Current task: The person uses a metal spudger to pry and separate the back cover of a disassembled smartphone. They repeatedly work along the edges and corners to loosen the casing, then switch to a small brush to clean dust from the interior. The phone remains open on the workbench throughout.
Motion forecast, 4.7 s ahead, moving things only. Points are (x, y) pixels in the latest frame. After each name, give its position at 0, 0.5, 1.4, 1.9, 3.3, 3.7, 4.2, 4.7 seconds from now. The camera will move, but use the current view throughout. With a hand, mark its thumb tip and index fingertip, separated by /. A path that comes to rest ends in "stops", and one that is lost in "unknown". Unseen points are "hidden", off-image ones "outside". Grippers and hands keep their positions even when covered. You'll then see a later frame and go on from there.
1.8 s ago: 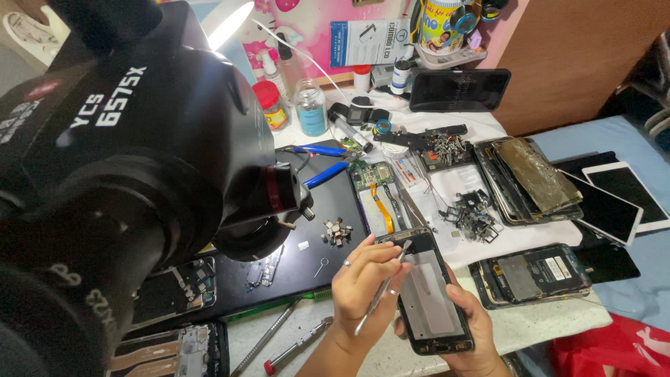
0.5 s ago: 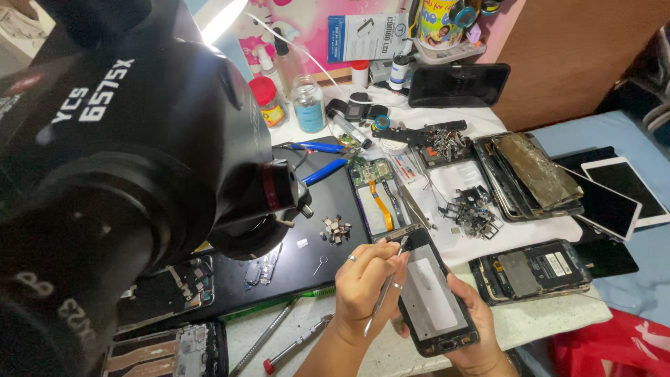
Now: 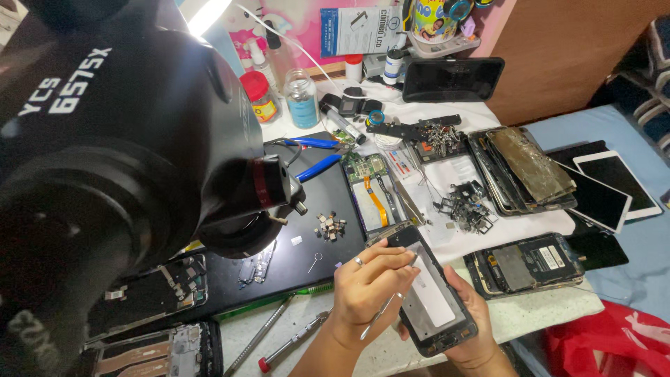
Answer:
black smartphone frame with grey plate and white label: (427, 293) (428, 288) (430, 288) (430, 290) (453, 261) stops
thin double-ended metal spudger: (389, 298) (400, 306) (402, 318) (407, 315) (379, 296) (380, 296) (379, 308) (391, 328)
left hand: (414, 276)/(408, 275) (417, 283)/(412, 288) (419, 302)/(422, 298) (422, 303)/(424, 298) (421, 292)/(413, 285) (418, 297)/(410, 292) (421, 298)/(410, 293) (428, 304)/(418, 307)
right hand: (451, 267)/(410, 275) (454, 268)/(423, 262) (452, 265)/(427, 265) (450, 266)/(425, 265) (457, 272)/(468, 248) stops

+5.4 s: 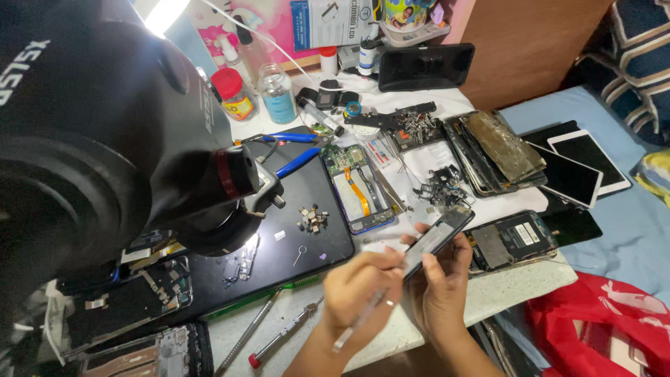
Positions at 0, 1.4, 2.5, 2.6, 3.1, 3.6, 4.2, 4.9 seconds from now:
black smartphone frame with grey plate and white label: (434, 241) (426, 246) (428, 254) (430, 251) (440, 250) (430, 261) (413, 254) (418, 253)
thin double-ended metal spudger: (363, 315) (345, 325) (372, 312) (373, 307) (382, 327) (390, 346) (328, 353) (367, 321)
left hand: (400, 270)/(389, 279) (382, 303)/(378, 297) (414, 286)/(398, 284) (418, 282)/(403, 280) (414, 312)/(414, 292) (424, 320)/(422, 306) (360, 309)/(354, 307) (374, 322)/(363, 312)
right hand: (424, 255)/(446, 226) (420, 256)/(449, 227) (419, 277)/(452, 233) (425, 274)/(453, 231) (434, 270)/(456, 234) (463, 250)/(424, 222) (445, 241)/(407, 227) (451, 243)/(426, 233)

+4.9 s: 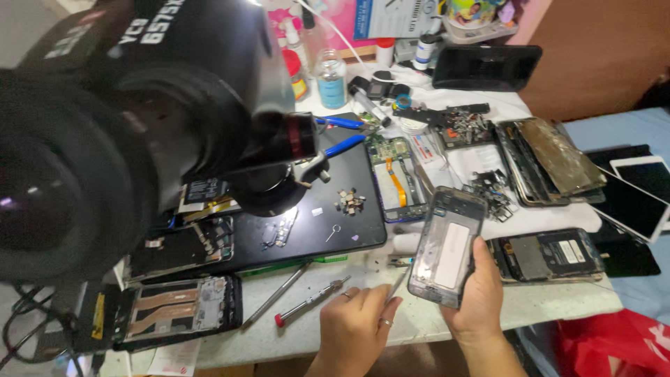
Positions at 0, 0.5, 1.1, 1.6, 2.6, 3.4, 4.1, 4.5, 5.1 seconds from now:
thin double-ended metal spudger: (392, 293) (336, 303) stops
ribbed metal pen-shaped tool with dark end: (276, 295) (276, 295) (280, 290) (269, 281) (357, 247) (360, 265) (358, 270) (359, 285) (359, 291)
left hand: (396, 303)/(387, 291) (353, 304)/(337, 299) (269, 316)/(274, 294) (248, 307)/(261, 288) (367, 248)/(365, 240) (392, 270)/(371, 257) (390, 269)/(370, 260) (398, 274)/(377, 270) (400, 277)/(376, 275)
right hand: (482, 241)/(458, 229) (481, 242)/(458, 226) (463, 250)/(457, 229) (450, 258)/(454, 233) (458, 244)/(465, 221) (445, 251)/(458, 229) (442, 251)/(464, 230) (440, 251)/(471, 228) (441, 251)/(472, 227)

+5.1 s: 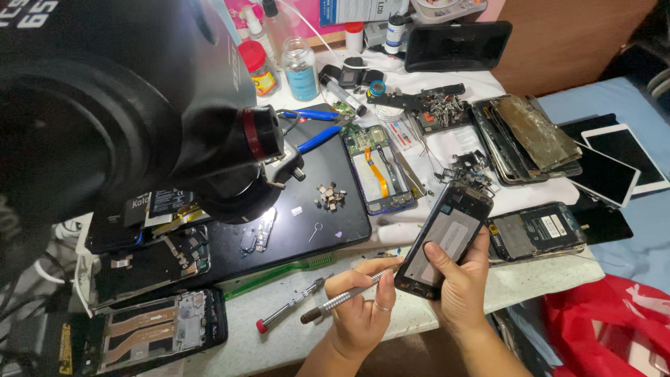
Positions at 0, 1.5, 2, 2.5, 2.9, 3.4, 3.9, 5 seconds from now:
ribbed metal pen-shaped tool with dark end: (348, 294) (348, 273) (424, 317) (367, 301) (347, 292) (345, 292) stops
left hand: (390, 277)/(364, 278) (389, 264)/(369, 258) (423, 275)/(418, 285) (404, 267)/(390, 267) (392, 276)/(373, 272) (392, 279)/(371, 276) (391, 281)/(370, 277) (388, 276)/(367, 274)
right hand: (430, 245)/(459, 217) (431, 243)/(470, 219) (432, 241)/(470, 225) (429, 242)/(465, 219) (440, 246)/(465, 221) (443, 248)/(464, 219) (443, 247)/(457, 222) (437, 249)/(469, 217)

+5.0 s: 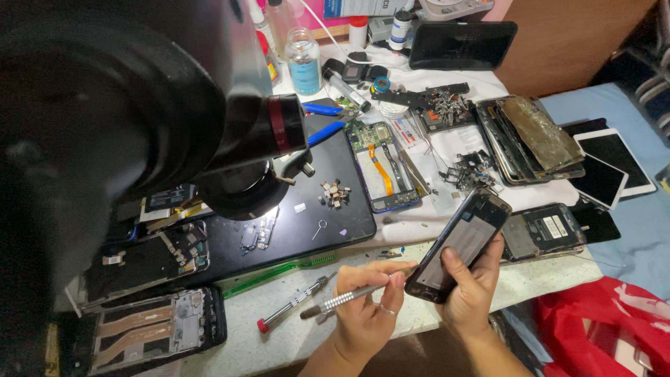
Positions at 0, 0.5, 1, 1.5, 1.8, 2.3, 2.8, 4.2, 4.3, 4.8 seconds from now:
black smartphone frame with grey plate and white label: (457, 245) (453, 245) (450, 247) (447, 248) (446, 247) (453, 248) (450, 247) (455, 273) (448, 268) (446, 268)
ribbed metal pen-shaped tool with dark end: (354, 293) (350, 263) (346, 254) (346, 254) (347, 256) (345, 265) (344, 260) (408, 307) (408, 299) (393, 322)
left hand: (402, 278)/(381, 276) (384, 264)/(366, 258) (381, 259)/(365, 254) (379, 260)/(364, 254) (381, 261)/(366, 255) (383, 263)/(368, 259) (382, 262)/(367, 256) (421, 312)/(407, 315) (419, 306)/(405, 303) (424, 293)/(414, 294)
right hand: (448, 251)/(480, 218) (443, 252)/(469, 219) (437, 254)/(466, 221) (433, 256)/(463, 222) (436, 255)/(459, 224) (439, 252)/(475, 222) (435, 253)/(471, 219) (441, 284)/(502, 245) (437, 283)/(499, 244) (430, 285)/(458, 259)

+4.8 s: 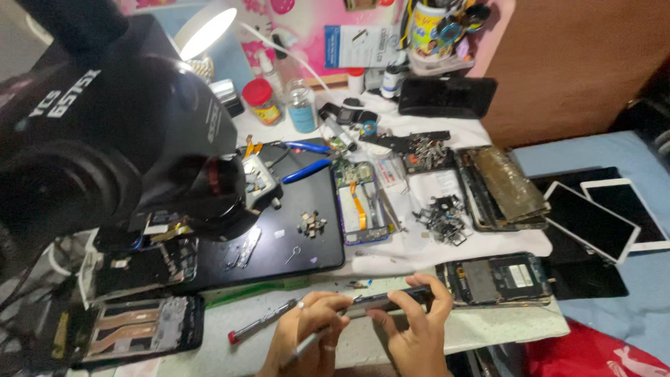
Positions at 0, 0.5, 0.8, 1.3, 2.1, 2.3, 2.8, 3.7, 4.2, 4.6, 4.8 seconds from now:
ribbed metal pen-shaped tool with dark end: (310, 341) (303, 334) (310, 345) (316, 317) (321, 281) (327, 292) (304, 369) (306, 338) (312, 305) (319, 338) outside
left hand: (345, 320)/(331, 319) (344, 324)/(335, 320) (349, 329)/(339, 327) (346, 317)/(338, 315) (349, 296)/(338, 285) (354, 306)/(345, 294) (341, 331)/(329, 338) (336, 320)/(328, 319) (337, 307)/(331, 301) (341, 323)/(339, 318) (352, 335)/(340, 341)

